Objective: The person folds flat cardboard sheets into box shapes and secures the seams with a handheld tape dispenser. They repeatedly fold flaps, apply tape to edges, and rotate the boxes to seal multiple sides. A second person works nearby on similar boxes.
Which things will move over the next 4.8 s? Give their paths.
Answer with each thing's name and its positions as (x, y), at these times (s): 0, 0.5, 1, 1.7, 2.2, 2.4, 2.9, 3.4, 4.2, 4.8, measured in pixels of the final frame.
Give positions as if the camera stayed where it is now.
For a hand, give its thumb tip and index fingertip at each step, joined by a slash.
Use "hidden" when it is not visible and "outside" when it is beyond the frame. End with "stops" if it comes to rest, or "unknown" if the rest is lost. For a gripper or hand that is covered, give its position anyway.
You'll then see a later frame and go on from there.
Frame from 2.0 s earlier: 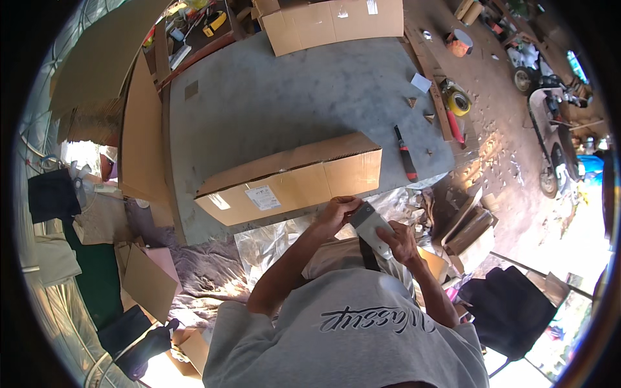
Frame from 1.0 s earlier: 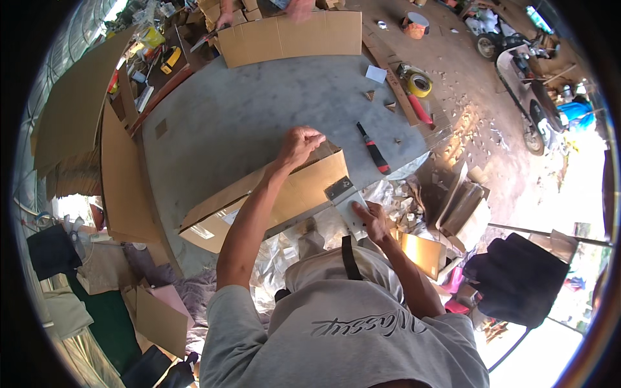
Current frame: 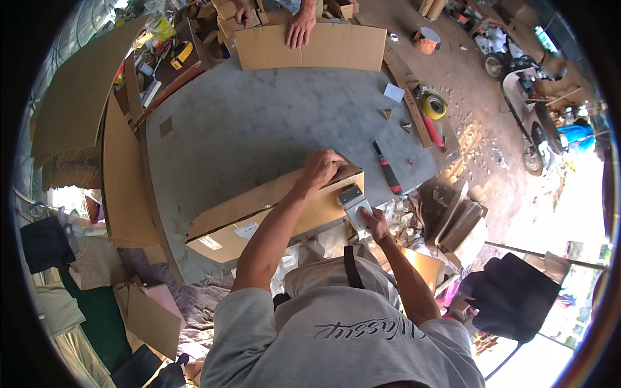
long triangular cardboard box with shipping label: (277, 209) (277, 207) (282, 207) (286, 202) (269, 175) (262, 162) (270, 199) (278, 197) (277, 188) (270, 169)
grey handheld tape dispenser: (357, 210) (354, 205) (352, 223) (353, 234) (341, 201) (333, 189) (329, 189) (339, 210) (343, 226) (334, 188)
left hand: (343, 165)/(342, 161) (337, 186)/(346, 177) (332, 179)/(329, 171) (334, 155)/(324, 157) (305, 114)/(292, 112) (302, 108)/(288, 114) (298, 146)/(300, 144) (304, 175)/(299, 166) (302, 146)/(286, 155) (297, 122)/(286, 121)
right hand: (362, 209)/(356, 216) (359, 206)/(355, 213) (357, 224)/(356, 232) (358, 233)/(357, 242) (346, 204)/(343, 212) (338, 192)/(338, 203) (333, 189)/(335, 200) (344, 214)/(344, 223) (347, 228)/(350, 237) (340, 191)/(343, 205)

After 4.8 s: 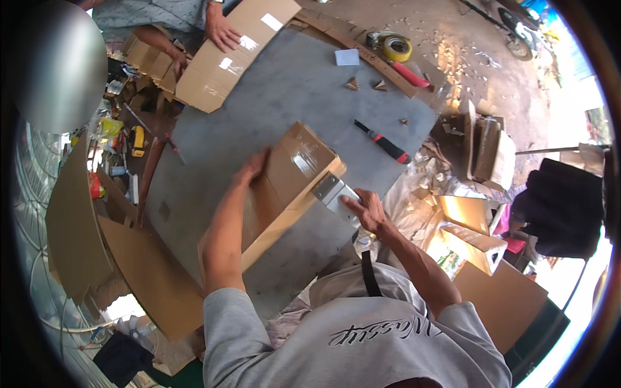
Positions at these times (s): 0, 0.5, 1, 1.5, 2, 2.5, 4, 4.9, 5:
long triangular cardboard box with shipping label: (272, 199) (307, 224) (310, 225) (315, 222) (290, 208) (277, 195) (302, 210) (306, 214) (306, 214)
grey handheld tape dispenser: (336, 196) (364, 208) (389, 233) (385, 228) (375, 218) (350, 201) (380, 173) (367, 242) (367, 242)
left hand: (267, 146)/(260, 147) (331, 195)/(325, 187) (328, 195)/(318, 189) (326, 187)/(319, 184) (285, 152)/(267, 171) (284, 142)/(274, 152) (351, 169)/(360, 150) (341, 227)/(351, 228) (343, 227)/(351, 231)
right hand: (342, 198)/(355, 206) (370, 210)/(378, 217) (394, 235)/(400, 238) (390, 230)/(393, 231) (383, 222)/(385, 222) (356, 204)/(365, 212) (371, 166)/(386, 169) (374, 248)/(387, 244) (373, 247)/(385, 243)

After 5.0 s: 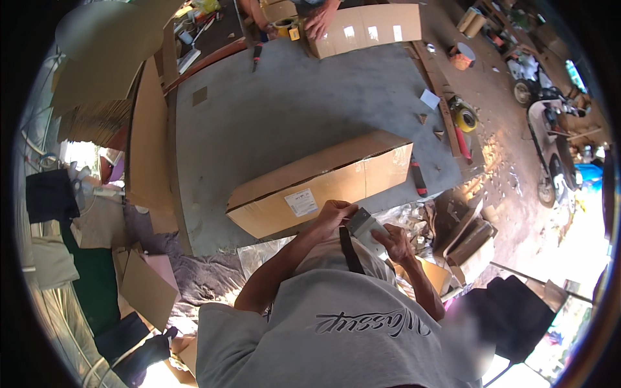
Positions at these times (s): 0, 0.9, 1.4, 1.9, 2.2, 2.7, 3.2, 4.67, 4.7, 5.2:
long triangular cardboard box with shipping label: (322, 182) (322, 182) (323, 178) (326, 180) (331, 189) (335, 181) (320, 146) (328, 177) (326, 173) (314, 154)
grey handheld tape dispenser: (367, 229) (371, 194) (365, 186) (366, 195) (366, 207) (371, 235) (359, 182) (365, 221) (364, 218) (362, 189)
left hand: (355, 206)/(358, 214) (356, 140)/(350, 145) (348, 146)/(345, 145) (356, 174)/(358, 161) (356, 176)/(359, 167) (351, 145)/(352, 142) (329, 100)/(307, 112) (348, 139)/(343, 132) (344, 134)/(339, 129) (330, 109)/(311, 101)
right hand: (374, 232)/(379, 239) (377, 195)/(375, 207) (371, 190)/(369, 200) (372, 197)/(371, 208) (374, 207)/(372, 217) (376, 239)/(376, 247) (365, 187)/(366, 200) (370, 224)/(371, 234) (369, 221)/(370, 231) (367, 195)/(366, 207)

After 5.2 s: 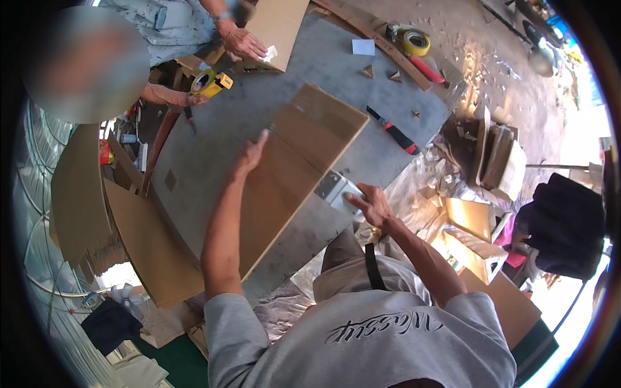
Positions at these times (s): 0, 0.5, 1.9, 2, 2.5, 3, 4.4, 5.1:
long triangular cardboard box with shipping label: (286, 175) (329, 207) (311, 190) (303, 184) (294, 172) (341, 214) (334, 211) (320, 192)
grey handheld tape dispenser: (340, 191) (354, 204) (368, 215) (360, 212) (332, 184) (371, 204) (388, 207) (422, 167)
left hand: (266, 132)/(250, 132) (320, 165)/(321, 169) (287, 143)/(275, 160) (274, 139)/(264, 155) (298, 137)/(301, 134) (332, 184)/(333, 168) (358, 198)/(369, 179) (370, 210)/(372, 194)
right hand: (346, 197)/(356, 203) (357, 203)/(364, 203) (373, 218)/(375, 218) (366, 215)/(367, 213) (336, 184)/(343, 189) (373, 202)/(380, 204) (379, 197)/(392, 199) (422, 168)/(433, 164)

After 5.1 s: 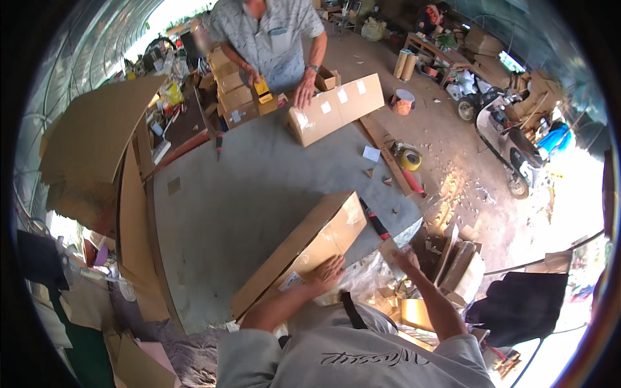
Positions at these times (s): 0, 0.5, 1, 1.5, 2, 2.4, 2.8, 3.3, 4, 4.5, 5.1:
long triangular cardboard box with shipping label: (303, 252) (296, 260) (296, 261) (297, 275) (297, 291) (306, 298) (235, 263) (247, 275) (264, 243) (280, 256) (258, 261)
grey handheld tape dispenser: (391, 252) (382, 201) stops
red and black utility knife: (375, 221) (375, 221) (375, 221) (375, 221) (375, 221) (375, 221) (375, 221) (375, 221) (375, 221) (352, 228) (313, 229)
left hand: (339, 279)/(344, 267) (294, 318)/(292, 312) (231, 325)/(233, 318) (220, 304)/(227, 299) (209, 273)/(220, 274) (221, 272)/(225, 271) (169, 187)/(164, 199) (295, 257)/(284, 246) (282, 235)/(282, 216) (292, 241)/(287, 227) (303, 234)/(298, 226)
right hand: (391, 253)/(400, 254) (375, 210)/(380, 205) (345, 196)/(347, 200) (379, 225)/(374, 228) (398, 282)/(393, 283) (401, 295)/(393, 300) (309, 331)/(306, 321) (254, 286)/(257, 277) (371, 234)/(377, 225) (347, 240)/(351, 239) (315, 236)/(319, 241)

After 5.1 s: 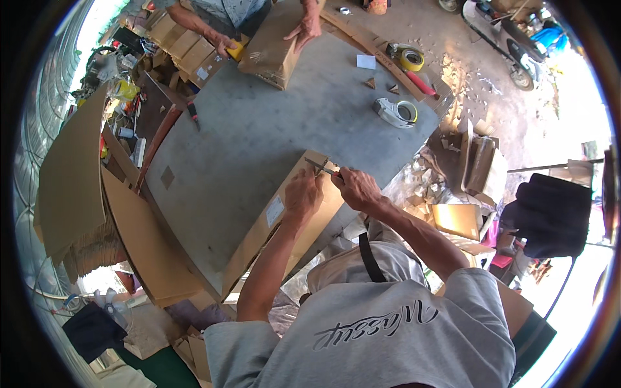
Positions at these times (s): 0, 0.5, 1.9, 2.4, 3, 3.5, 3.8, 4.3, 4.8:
long triangular cardboard box with shipping label: (281, 223) (279, 222) (285, 226) (272, 233) (271, 236) (275, 233) (279, 232) (273, 231) (280, 229)
red and black utility knife: (331, 172) (329, 171) (356, 177) (335, 172) (327, 185) (408, 171) (381, 190) (350, 200) (339, 166)
left hand: (319, 176)/(311, 169) (323, 176)/(312, 169) (242, 293)/(245, 289) (203, 275)/(209, 280) (295, 209)/(286, 197) (293, 207)/(285, 198) (278, 230)/(259, 215) (225, 289)/(226, 282) (222, 270)/(215, 271)
right hand: (335, 177)/(341, 179) (332, 176)/(341, 176) (346, 182)/(352, 183) (319, 177)/(332, 180) (330, 191)/(338, 190) (401, 167)/(398, 165) (370, 190)/(377, 190) (338, 195)/(343, 203) (333, 171)/(344, 166)

